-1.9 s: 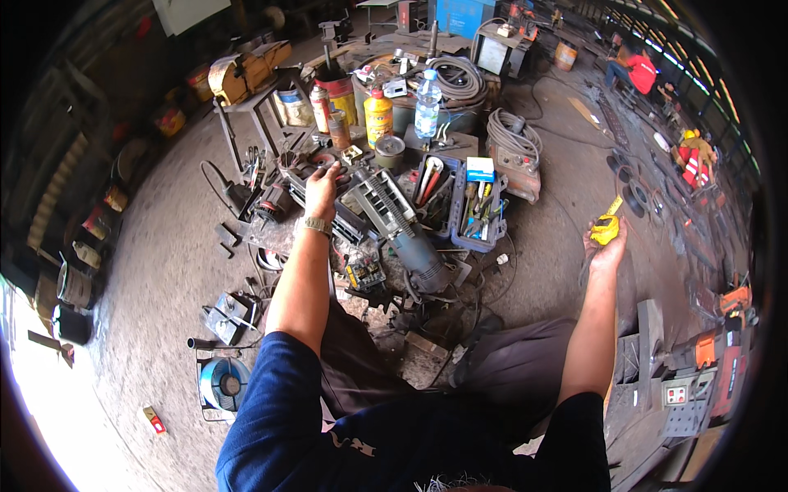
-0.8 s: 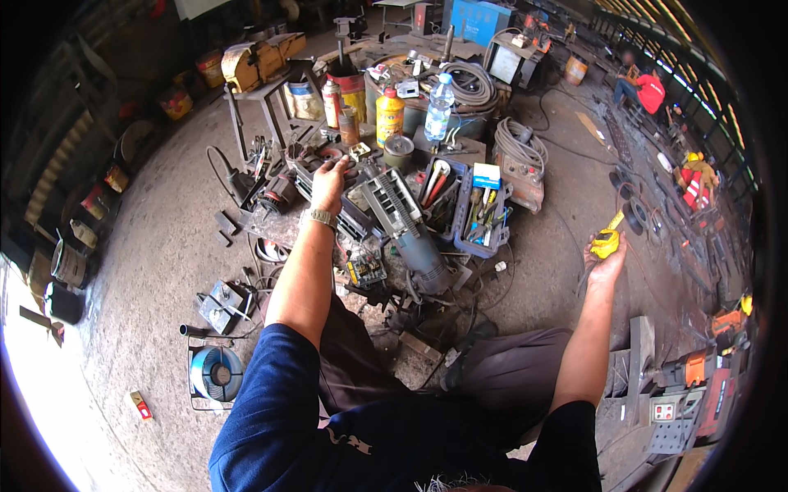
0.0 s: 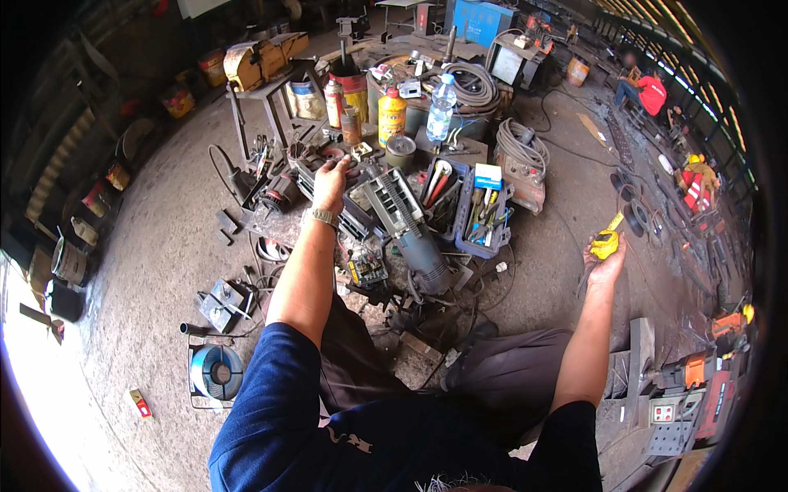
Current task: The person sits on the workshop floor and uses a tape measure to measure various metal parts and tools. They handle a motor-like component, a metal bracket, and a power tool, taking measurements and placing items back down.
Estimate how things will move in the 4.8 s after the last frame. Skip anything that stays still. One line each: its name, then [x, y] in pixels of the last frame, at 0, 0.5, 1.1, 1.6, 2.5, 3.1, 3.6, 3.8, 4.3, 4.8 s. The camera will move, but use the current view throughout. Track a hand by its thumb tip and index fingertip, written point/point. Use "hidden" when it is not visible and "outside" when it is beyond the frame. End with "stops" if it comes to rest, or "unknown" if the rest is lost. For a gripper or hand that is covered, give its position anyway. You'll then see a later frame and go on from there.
left hand: [347, 156]/[350, 157] [347, 156]/[350, 157] [346, 153]/[349, 154] [336, 147]/[340, 148] [328, 152]/[333, 149] [322, 150]/[329, 152] stops

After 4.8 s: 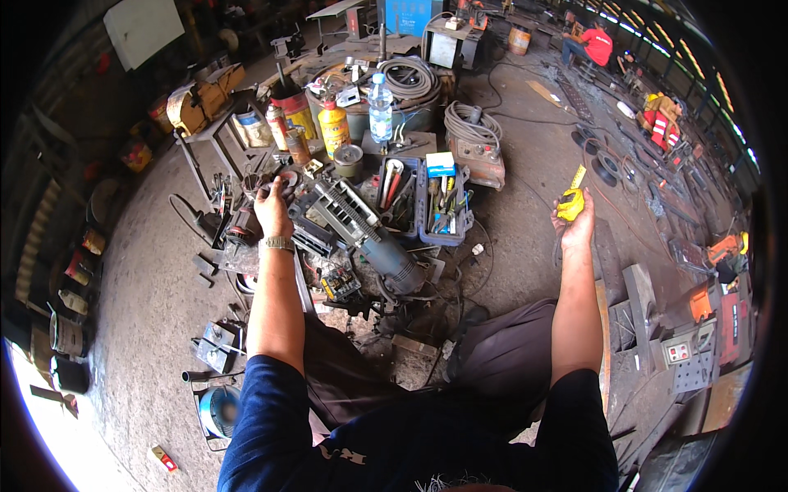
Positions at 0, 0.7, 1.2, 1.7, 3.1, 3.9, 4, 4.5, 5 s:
yellow tape measure: [571, 205] [571, 206] [571, 206] [572, 206] [576, 204] [555, 188] [556, 191] [567, 195] [571, 198]
left hand: [277, 177]/[277, 182] [272, 177]/[276, 177] [273, 178]/[276, 178] [280, 184]/[277, 179] [255, 183]/[254, 174] [214, 195]/[214, 203] [216, 195]/[218, 200] [223, 191]/[237, 188] [229, 191]/[245, 187]
right hand: [586, 188]/[570, 192] [586, 188]/[570, 192] [587, 189]/[570, 192] [587, 189]/[571, 193] [590, 186]/[572, 189] [567, 169]/[549, 174] [568, 171]/[550, 176] [577, 179]/[562, 181] [582, 181]/[567, 184]

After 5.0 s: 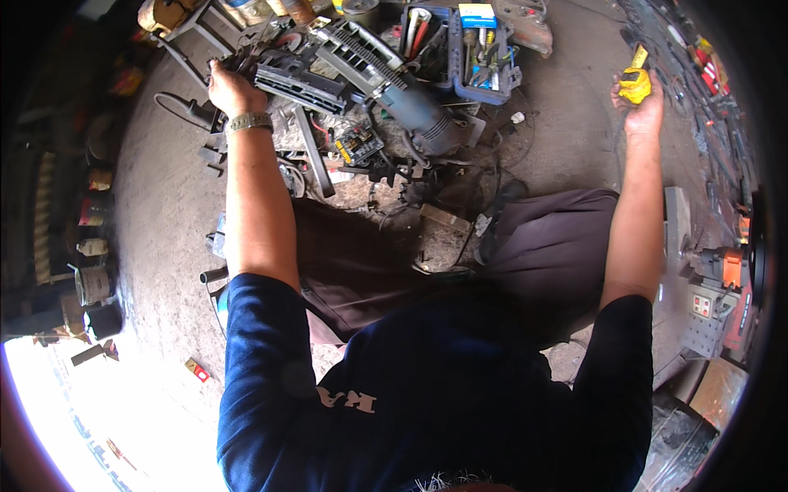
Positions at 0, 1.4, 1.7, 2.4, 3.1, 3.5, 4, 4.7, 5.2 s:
yellow tape measure: [634, 85] [635, 88] [628, 82] [611, 66] [609, 67] [594, 56] [587, 51] [598, 53] [604, 54]
left hand: [212, 65]/[232, 56] [403, 117]/[394, 109] [412, 126]/[412, 121] [382, 115]/[381, 103] [400, 119]/[383, 103] [399, 119]/[386, 103] [403, 117]/[392, 102] [416, 120]/[392, 96] [415, 124]/[385, 98]
right hand: [648, 71]/[630, 69] [647, 73]/[628, 70] [638, 66]/[619, 63] [620, 49]/[602, 49] [617, 48]/[599, 50] [604, 37]/[587, 40] [593, 29]/[579, 35] [606, 32]/[591, 35] [607, 29]/[591, 33]

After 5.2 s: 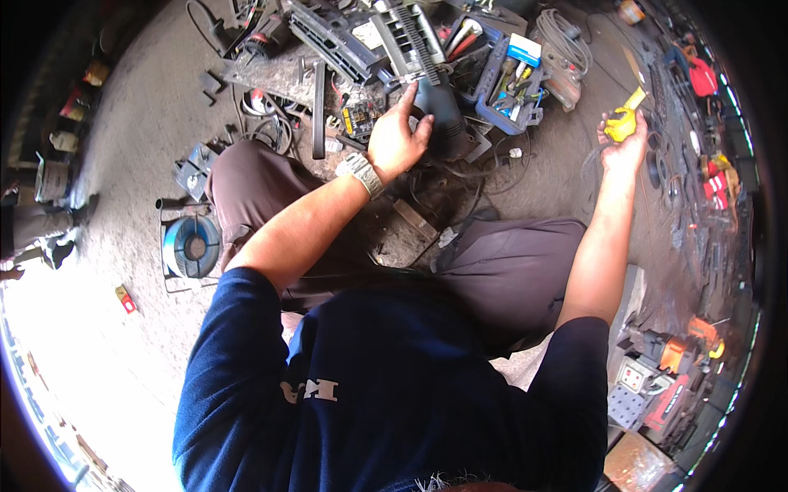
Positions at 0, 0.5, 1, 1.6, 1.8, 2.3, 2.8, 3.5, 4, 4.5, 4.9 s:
yellow tape measure: [621, 124] [618, 134] hidden hidden hidden hidden hidden [623, 143] [617, 129] stops
left hand: [423, 120]/[404, 85] [404, 110]/[388, 79] [399, 101]/[387, 70] [392, 101]/[383, 70] [390, 100]/[385, 70] [416, 51]/[431, 46] [417, 59]/[440, 40] [371, 108]/[367, 104] [396, 121]/[404, 82] [390, 114]/[401, 75] [391, 117]/[394, 73]
right hand: [633, 105]/[617, 103] [641, 123]/[628, 117] [652, 134]/[639, 131] [651, 129]/[638, 126] [652, 128]/[638, 125] [652, 122]/[638, 116] [648, 120]/[635, 112] [651, 126]/[639, 120] [638, 113]/[628, 109] stops

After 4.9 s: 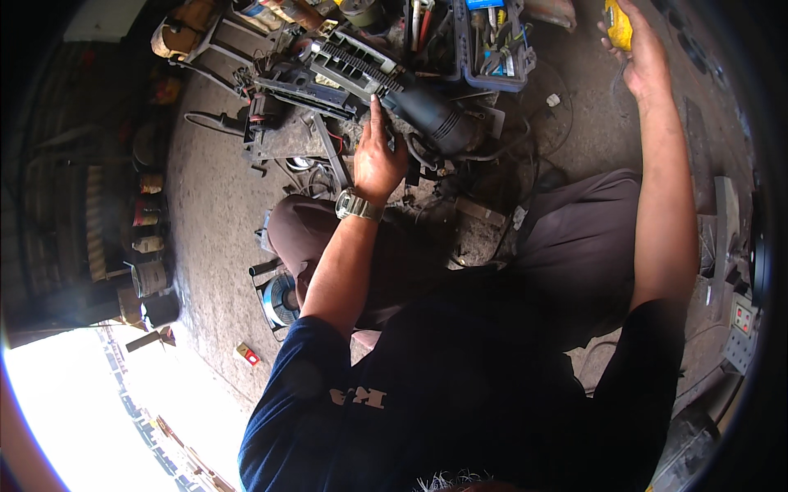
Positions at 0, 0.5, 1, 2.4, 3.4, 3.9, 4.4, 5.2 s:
yellow tape measure: [618, 26] [618, 33] [570, 68] [663, 417] [671, 424] hidden hidden hidden
left hand: [399, 132]/[375, 93] [483, 164]/[484, 153] [474, 253]/[482, 229] [245, 198]/[266, 204] [517, 0]/[469, 5] outside outside outside
right hand: outside/[618, 1] [623, 7]/[611, 11] [587, 42]/[572, 43] [659, 408]/[657, 411] [673, 411]/[665, 419] unknown

